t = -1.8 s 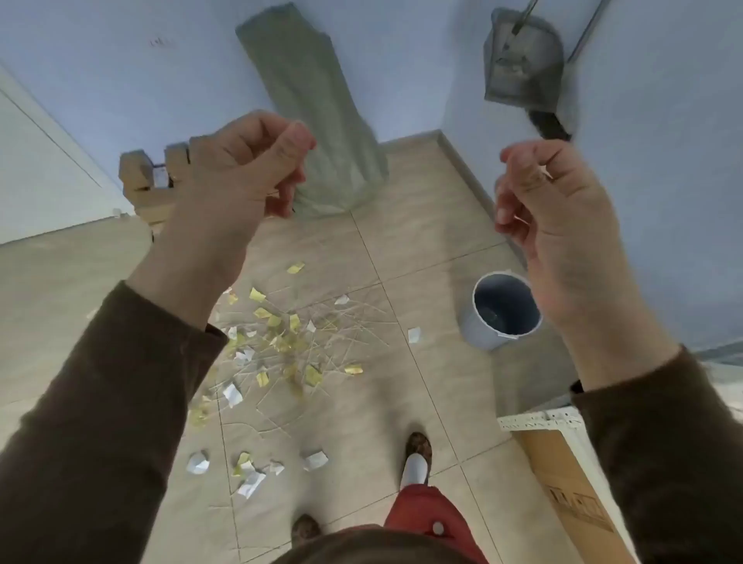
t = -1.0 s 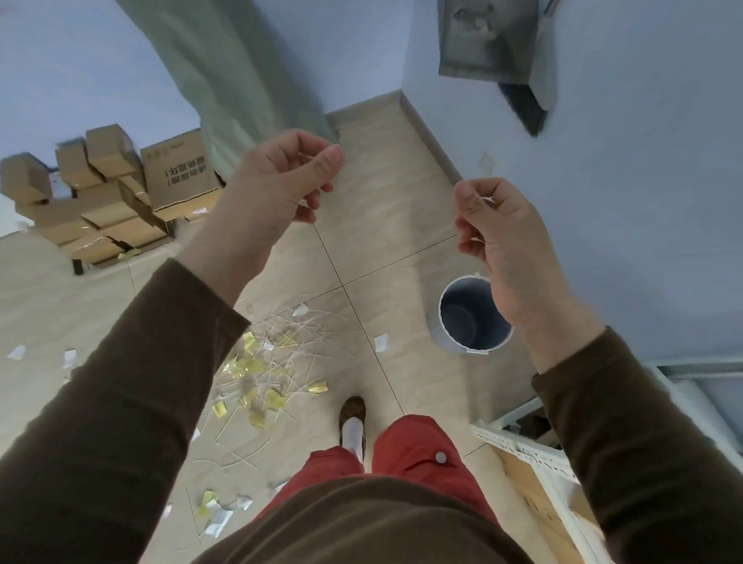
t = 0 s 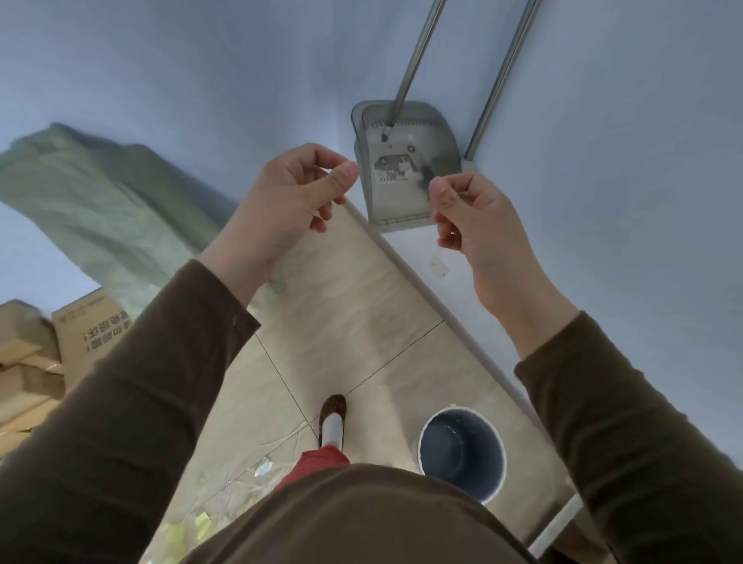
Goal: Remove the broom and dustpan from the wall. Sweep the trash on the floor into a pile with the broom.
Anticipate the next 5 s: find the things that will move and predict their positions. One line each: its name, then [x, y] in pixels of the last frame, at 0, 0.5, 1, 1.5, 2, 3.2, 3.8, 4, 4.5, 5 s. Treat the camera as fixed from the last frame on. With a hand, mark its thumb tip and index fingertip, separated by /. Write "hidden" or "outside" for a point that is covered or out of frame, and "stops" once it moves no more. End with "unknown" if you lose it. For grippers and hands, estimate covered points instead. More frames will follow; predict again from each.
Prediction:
grey broom with metal handle: [499, 84] [499, 84] [499, 84] outside outside [403, 325] [370, 431] [366, 481] outside outside
translucent long-handled dustpan: [404, 160] [404, 160] [404, 160] [404, 158] [405, 149] [336, 374] [236, 469] [207, 513] outside outside
left hand: [354, 167]/[351, 176] outside outside outside outside [282, 300]/[304, 327] outside outside outside unknown
right hand: [433, 180]/[433, 196] outside outside outside outside [426, 351]/[428, 348] [387, 551]/outside outside outside outside

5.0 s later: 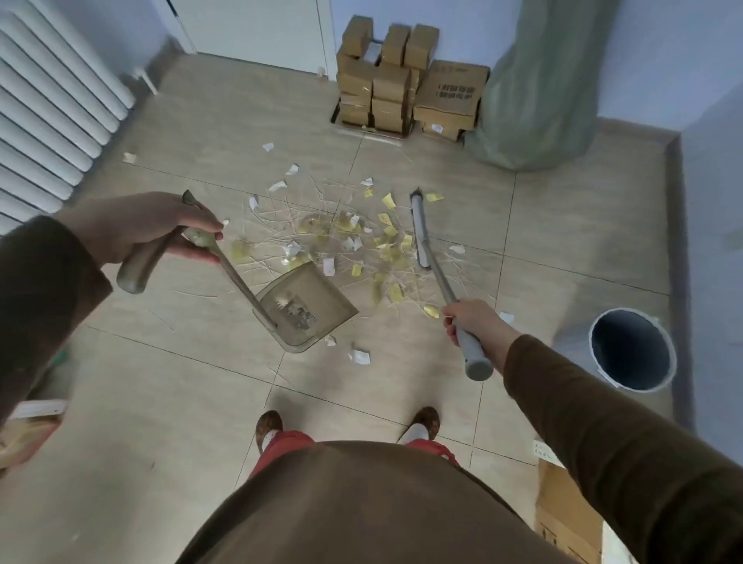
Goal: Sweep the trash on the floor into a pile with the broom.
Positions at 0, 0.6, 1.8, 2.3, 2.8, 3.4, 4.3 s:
grey broom with metal handle: [442, 281] [267, 294] [189, 349] [222, 407] [216, 363] [124, 262] [97, 236]
translucent long-handled dustpan: [300, 308] [158, 360] [211, 368] stops
yellow and white paper scraps and thin sticks: [342, 242] [342, 242] [342, 242] [342, 242] [171, 265] [356, 233] [356, 233]
left hand: [223, 230]/[222, 235] outside outside [90, 353]/[104, 343] [95, 345]/[104, 342] [97, 299]/[106, 297] [133, 267]/[135, 270]
right hand: [444, 311]/[444, 312] [241, 320]/[240, 325] [163, 368]/[175, 372] [209, 419]/[223, 410] [192, 392]/[205, 370] [117, 264]/[115, 266] [107, 225]/[98, 224]

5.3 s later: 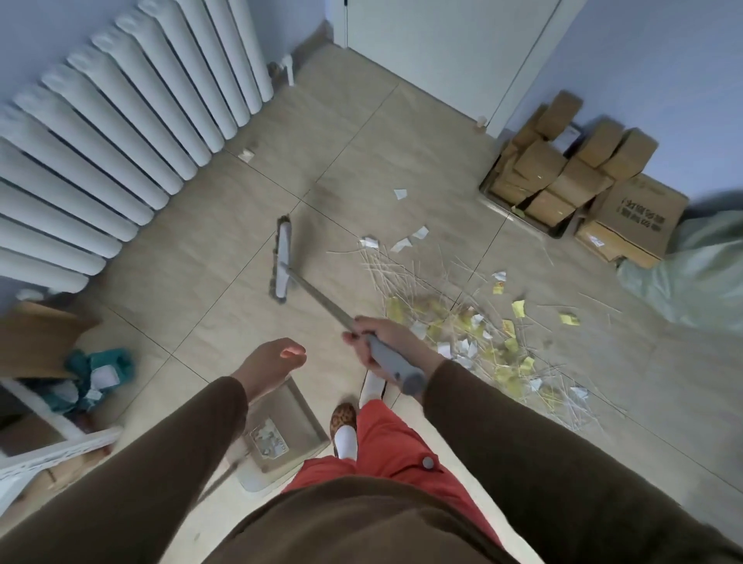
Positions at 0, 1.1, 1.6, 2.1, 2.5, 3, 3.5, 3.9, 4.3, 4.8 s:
grey broom with metal handle: [329, 306] [409, 162] [486, 233] [577, 249] [624, 276] [728, 352] [738, 364] [663, 413] [709, 531] outside
yellow and white paper scraps and thin sticks: [470, 331] [470, 331] [478, 269] [524, 280] [619, 371] [619, 371] [619, 371] [581, 386] [624, 442] [645, 473]
left hand: [301, 358]/[304, 355] [354, 233]/[357, 235] [374, 218]/[376, 221] [441, 236]/[440, 239] [489, 287]/[490, 288] [561, 324]/[558, 323] [558, 346]/[560, 345] [542, 376]/[542, 374] [585, 449]/[579, 442] [622, 501]/[618, 499]
right hand: [353, 331]/[356, 329] [422, 184]/[417, 184] [493, 253]/[481, 252] [591, 282]/[578, 280] [621, 289]/[618, 286] [736, 391]/[722, 380] outside/[737, 403] [665, 458]/[652, 445] outside outside

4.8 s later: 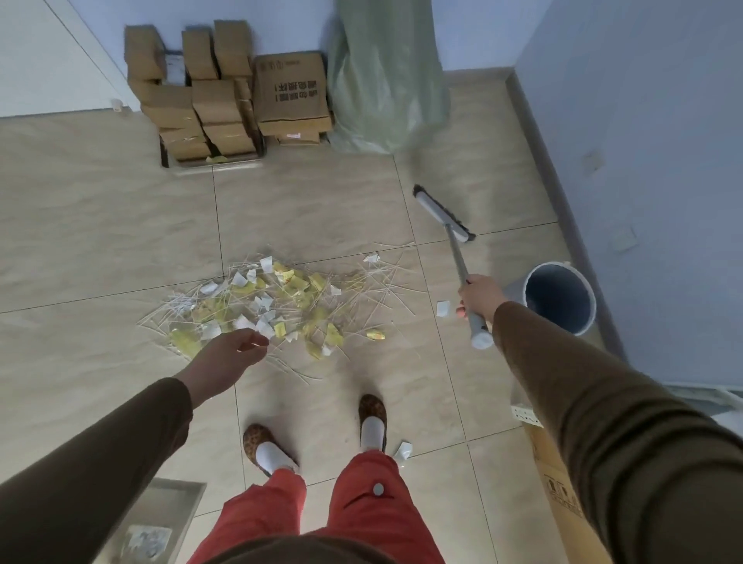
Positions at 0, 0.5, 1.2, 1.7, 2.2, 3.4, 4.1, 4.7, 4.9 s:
grey broom with metal handle: [460, 262] [419, 350] [446, 452] [413, 537] outside [469, 472] [314, 537] outside outside
yellow and white paper scraps and thin sticks: [269, 310] [279, 320] [249, 340] [249, 340] [249, 340] [249, 340] [209, 392] [156, 495] [156, 495]
left hand: [262, 349]/[267, 348] [341, 358]/[342, 355] [294, 513]/[299, 503] [309, 552]/[312, 536] outside outside/[227, 563] outside outside outside
right hand: [466, 294]/[460, 292] [444, 392]/[427, 372] [438, 479]/[438, 487] outside/[419, 559] outside [449, 494]/[443, 485] outside outside outside

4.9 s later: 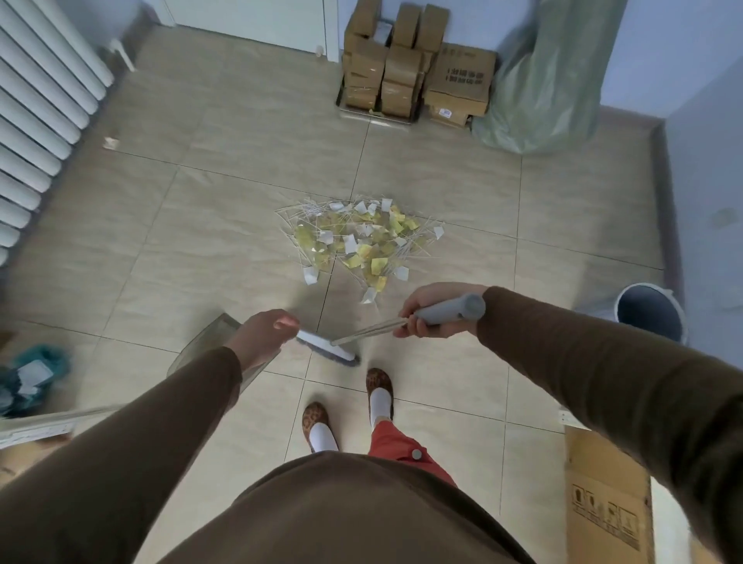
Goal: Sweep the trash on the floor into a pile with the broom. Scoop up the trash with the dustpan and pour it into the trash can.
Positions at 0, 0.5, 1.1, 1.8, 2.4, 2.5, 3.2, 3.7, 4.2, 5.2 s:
grey broom with metal handle: [377, 329] [379, 282] [330, 249] [311, 367] [358, 329] [342, 326] [146, 402] [99, 452] [212, 380] [328, 193]
translucent long-handled dustpan: [212, 345] [212, 345] [212, 345] [212, 345] [212, 345] [212, 345] [212, 345] outside [79, 436] [254, 238]
yellow and white paper scraps and thin sticks: [358, 238] [355, 225] [361, 224] [370, 233] stops
left hand: [293, 329]/[298, 328] [275, 354]/[279, 354] [252, 353]/[256, 353] [236, 387]/[240, 385] [266, 370]/[268, 373] [259, 362]/[262, 362] outside/[0, 412] outside [50, 378]/[38, 376] [195, 199]/[191, 201]
right hand: [405, 317]/[402, 327] [405, 285]/[402, 290] [352, 245]/[350, 244] [340, 365]/[335, 372] [387, 341]/[382, 341] [362, 341]/[361, 345] [167, 410]/[166, 414] [117, 464]/[121, 467] [228, 430]/[237, 422] [339, 229]/[336, 220]

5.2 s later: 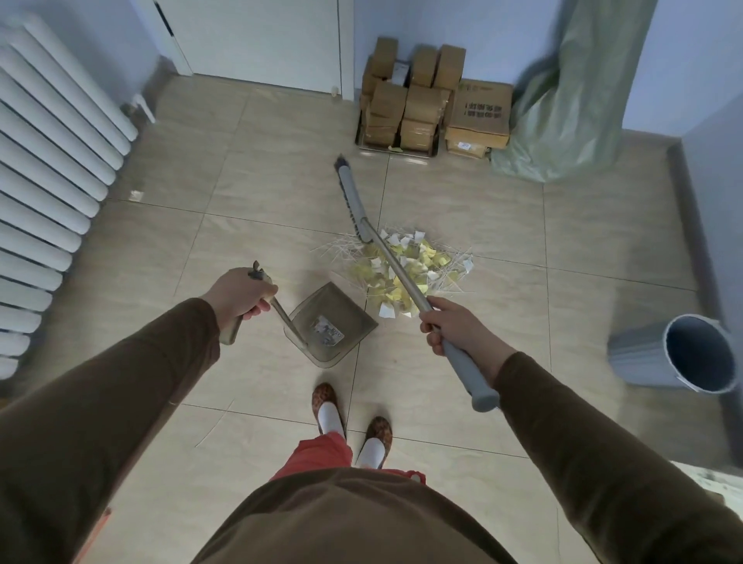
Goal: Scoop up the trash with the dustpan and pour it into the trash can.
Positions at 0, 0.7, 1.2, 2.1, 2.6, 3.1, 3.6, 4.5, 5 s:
grey broom with metal handle: [405, 279] [359, 208] [455, 214] [465, 283] [483, 276] [466, 210] [468, 273] [576, 362] [609, 426]
translucent long-handled dustpan: [329, 327] [330, 263] [349, 259] [414, 241] [411, 246] [420, 235] [419, 247] [431, 323] [500, 328]
yellow and white paper scraps and thin sticks: [404, 271] [404, 271] [415, 274] [398, 281] [389, 273] [388, 268] [381, 289] [408, 280] [450, 273]
left hand: [269, 293]/[265, 295] [274, 253]/[271, 255] [317, 223]/[306, 230] [413, 196]/[401, 200] [382, 214]/[376, 218] [384, 219]/[376, 232] [389, 218]/[379, 230] [386, 337]/[391, 324] [449, 328]/[457, 318]
right hand: [420, 317]/[415, 307] [392, 230]/[386, 224] [535, 210]/[493, 208] [474, 320]/[472, 308] [500, 314]/[499, 305] [478, 231]/[475, 225] [505, 306]/[492, 294] [605, 407]/[596, 384] [625, 444]/[636, 453]

